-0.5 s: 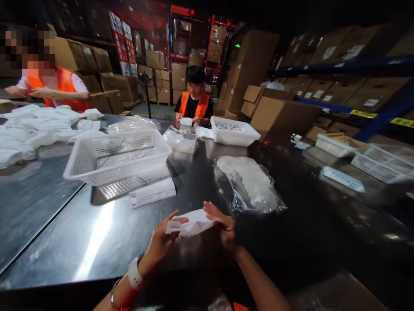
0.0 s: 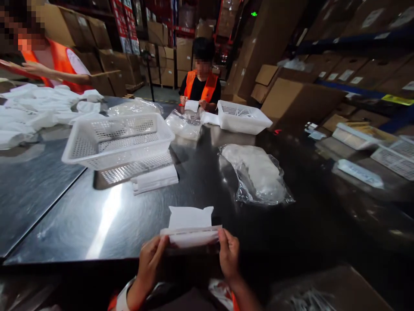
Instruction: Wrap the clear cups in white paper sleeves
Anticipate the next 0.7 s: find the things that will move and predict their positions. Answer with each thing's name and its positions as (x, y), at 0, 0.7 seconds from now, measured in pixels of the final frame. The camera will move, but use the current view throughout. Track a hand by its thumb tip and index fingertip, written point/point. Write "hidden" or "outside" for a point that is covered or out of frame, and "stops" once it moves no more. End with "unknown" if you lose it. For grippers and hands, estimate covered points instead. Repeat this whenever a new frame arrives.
left hand: (168, 235)/(170, 251) (168, 225)/(167, 243)

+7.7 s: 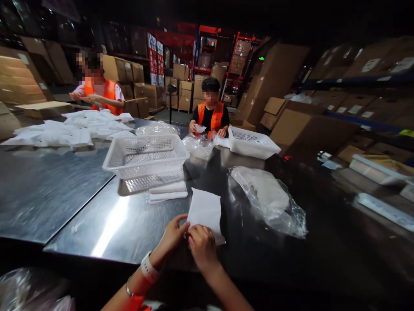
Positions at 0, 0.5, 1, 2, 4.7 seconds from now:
white paper sleeve: (205, 215) (206, 215) (208, 222) (205, 226) hidden
left hand: (192, 222)/(189, 216) (195, 219)/(184, 206) (180, 223)/(198, 220) (186, 222)/(183, 237) (168, 185)/(167, 190)
right hand: (192, 232)/(186, 235) (242, 240)/(235, 244) (281, 268)/(278, 259) (226, 234)/(222, 248) (281, 209)/(270, 202)

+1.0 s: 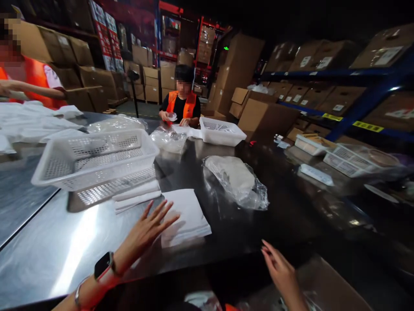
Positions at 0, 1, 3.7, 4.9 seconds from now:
white paper sleeve: hidden hidden (144, 191) (157, 214)
left hand: (154, 225)/(174, 217) (159, 224)/(159, 239) (138, 187)/(138, 193) (147, 236)/(159, 233)
right hand: (251, 239)/(248, 233) (203, 223)/(201, 237) (249, 188)/(240, 184) (226, 194)/(225, 190)

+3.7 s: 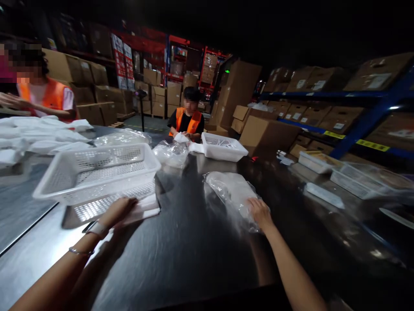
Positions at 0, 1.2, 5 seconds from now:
white paper sleeve: (142, 207) (154, 234) (172, 219)
left hand: (137, 202)/(136, 209) (141, 259)/(154, 257) (161, 239)/(150, 223)
right hand: (252, 208)/(243, 203) (228, 214)/(227, 210) (157, 248)/(153, 255)

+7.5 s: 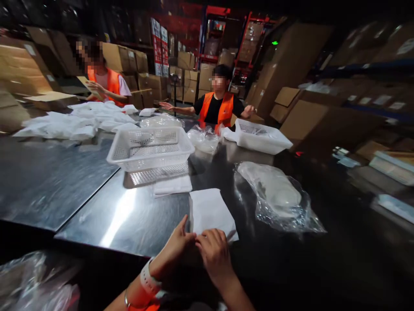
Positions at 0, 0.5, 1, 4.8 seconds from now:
left hand: (199, 233)/(186, 216) (194, 230)/(182, 210) (182, 224)/(198, 212) (163, 184)/(169, 184)
right hand: (200, 236)/(196, 242) (270, 234)/(264, 238) unknown

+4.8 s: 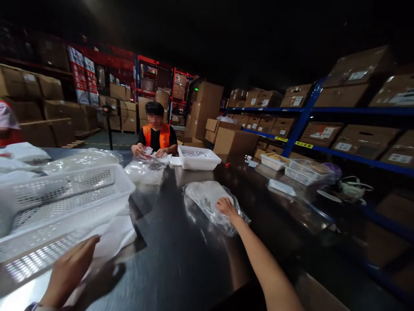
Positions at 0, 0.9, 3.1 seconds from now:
white paper sleeve: (111, 240) (133, 267) (144, 251)
left hand: (89, 247)/(101, 242) outside/(135, 302) unknown

